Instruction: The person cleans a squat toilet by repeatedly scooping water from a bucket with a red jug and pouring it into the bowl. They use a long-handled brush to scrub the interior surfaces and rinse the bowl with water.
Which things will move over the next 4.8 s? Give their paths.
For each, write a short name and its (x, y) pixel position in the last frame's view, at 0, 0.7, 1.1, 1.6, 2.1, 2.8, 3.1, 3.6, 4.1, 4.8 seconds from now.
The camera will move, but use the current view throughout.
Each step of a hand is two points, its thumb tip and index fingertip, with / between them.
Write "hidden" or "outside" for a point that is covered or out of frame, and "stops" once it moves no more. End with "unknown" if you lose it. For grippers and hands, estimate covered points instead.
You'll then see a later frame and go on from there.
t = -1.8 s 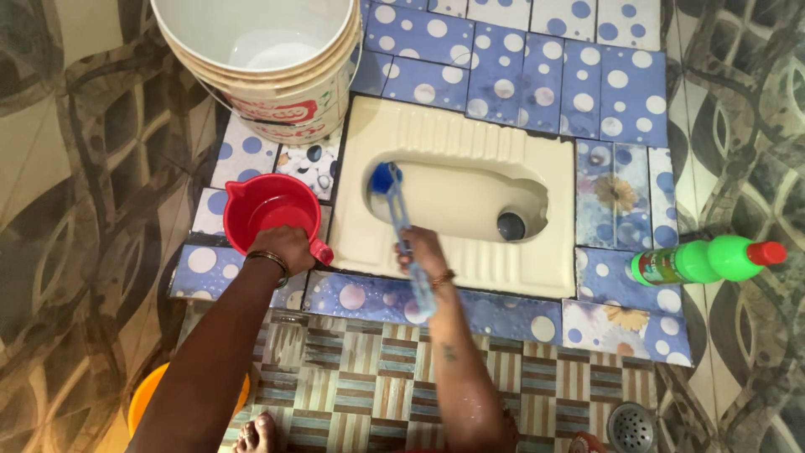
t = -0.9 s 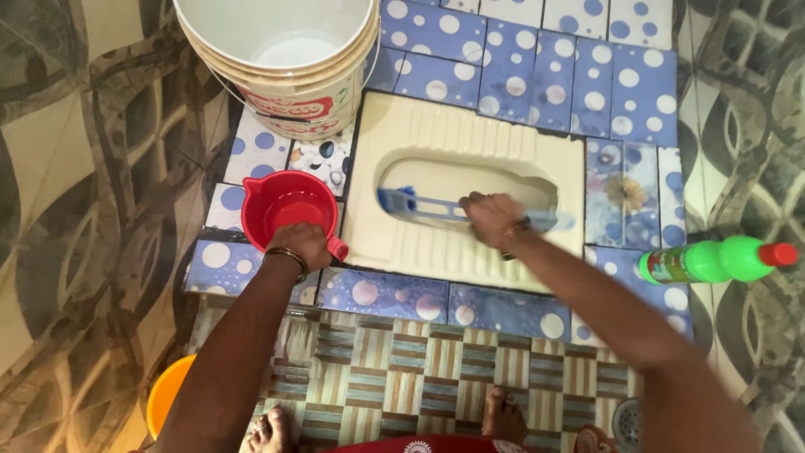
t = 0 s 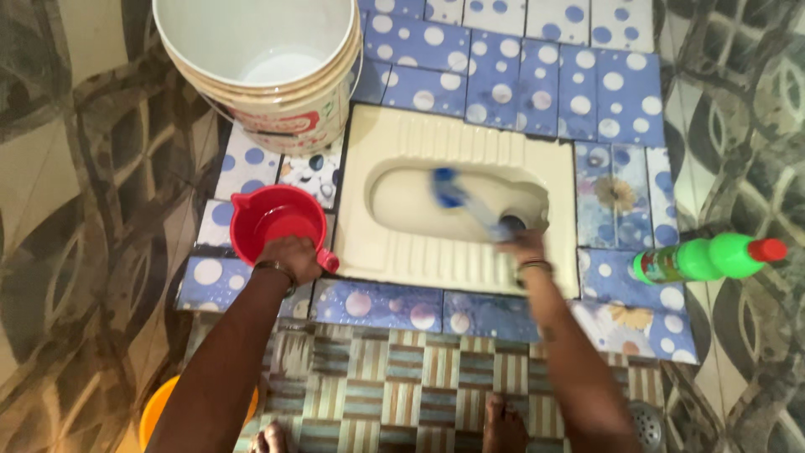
blue long-handled toilet brush: (488, 219) (432, 223) (538, 237) (503, 231) (400, 237) (420, 224) (434, 192) (483, 177) (551, 225) (638, 232)
red plastic jug: (279, 226) (276, 218) (274, 216) (274, 211) (273, 215) (274, 214) (277, 217) (277, 213) (279, 212) (344, 175)
left hand: (313, 254)/(306, 247) (313, 253)/(302, 247) (310, 253)/(301, 245) (314, 248)/(301, 245) (313, 248)/(301, 246) (309, 252)/(303, 246) (311, 253)/(304, 245) (310, 252)/(306, 242) (313, 252)/(306, 244) (361, 177)/(366, 167)
right hand: (493, 244)/(502, 239) (442, 246)/(447, 239) (524, 258)/(536, 255) (486, 239)/(494, 244) (403, 260)/(411, 251) (438, 248)/(433, 229) (451, 197)/(446, 192) (483, 200)/(485, 202) (534, 236)/(532, 233) (626, 250)/(658, 253)

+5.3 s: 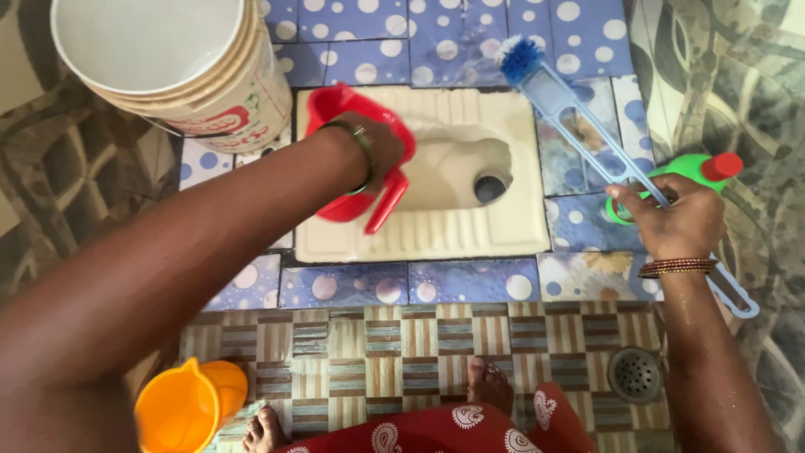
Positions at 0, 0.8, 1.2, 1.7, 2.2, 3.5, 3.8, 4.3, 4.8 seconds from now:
blue long-handled toilet brush: (623, 167) (629, 166) (619, 184) (590, 180) (587, 190) (349, 186) stops
red plastic jug: (356, 154) (442, 249) (230, 278) (213, 172) (213, 290) (289, 228) (327, 135) (185, 88) (239, 143)
white bucket with red print: (179, 63) (179, 63) (179, 63) (179, 63) (179, 63) (179, 63) (175, 69) (199, 104) (241, 125)
left hand: (370, 183)/(376, 166) (459, 284)/(462, 279) (296, 306)/(302, 297) (283, 196)/(285, 183) (269, 273)/(273, 255) (273, 221)/(292, 200) (217, 128)/(194, 82) (285, 183)/(282, 175) (325, 202)/(323, 200)
right hand: (612, 192)/(646, 194) (632, 190)/(637, 192) (624, 200)/(629, 197) (601, 196)/(611, 188) (597, 206)/(613, 196) (322, 255)/(315, 208) (342, 178)/(347, 164) (199, 77)/(224, 86) (267, 134)/(277, 147)

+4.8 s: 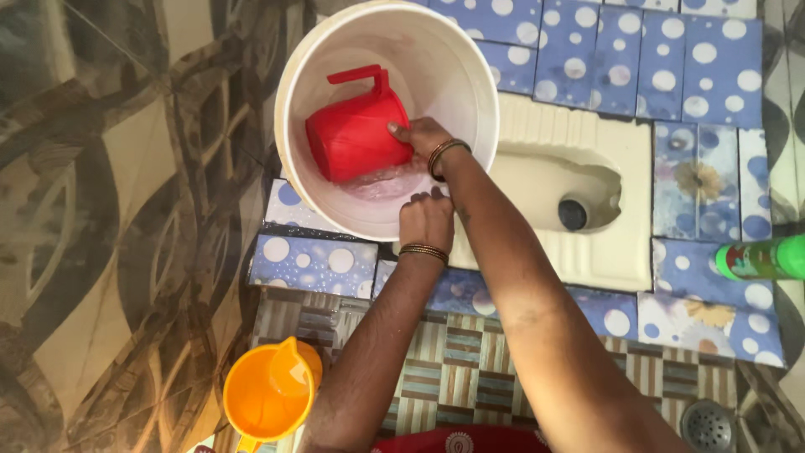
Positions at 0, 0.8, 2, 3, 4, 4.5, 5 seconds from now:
blue long-handled toilet brush: (482, 201) (482, 201) (482, 201) (482, 201) (482, 201) (490, 203) (663, 219)
red plastic jug: (358, 132) (578, 80) (723, 233) (639, 327) (535, 368) (644, 152) (560, 106)
white bucket with red print: (387, 121) (346, 76) (337, 77) (353, 80) stops
left hand: (439, 210)/(436, 207) (432, 149)/(405, 133) (422, 112)/(400, 85) (575, 413)/(591, 354) (575, 353)/(582, 353) (631, 199)/(633, 196) (618, 138)/(617, 124)
right hand: (391, 129)/(392, 142) (651, 42)/(659, 25) (727, 206)/(738, 187) (671, 363)/(664, 338) (576, 288)/(584, 285) (458, 262)/(462, 226) (647, 231)/(646, 220)

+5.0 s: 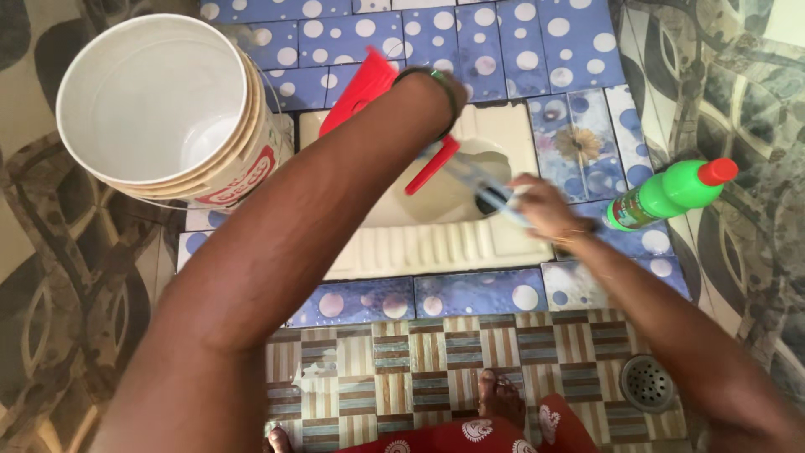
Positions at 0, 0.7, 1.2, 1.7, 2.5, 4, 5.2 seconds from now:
blue long-handled toilet brush: (488, 189) (549, 208) (510, 228) (570, 177) (387, 219) (518, 200) hidden
red plastic jug: (371, 107) (343, 135) (325, 175) (375, 110) (258, 253) (307, 307) (120, 333)
white bucket with red print: (172, 116) (172, 116) (172, 116) (172, 116) (172, 116) (172, 116) (402, 268)
left hand: (431, 124)/(432, 111) (357, 153)/(375, 149) (345, 193)/(359, 186) (442, 145)/(449, 129) (311, 243)/(319, 231) (310, 294)/(344, 278) (101, 299)/(129, 260)
right hand: (507, 203)/(503, 192) (557, 243)/(565, 212) (530, 259)/(535, 231) (569, 213)/(586, 188) (404, 243)/(409, 214) (461, 284)/(452, 223) (326, 253)/(335, 195)

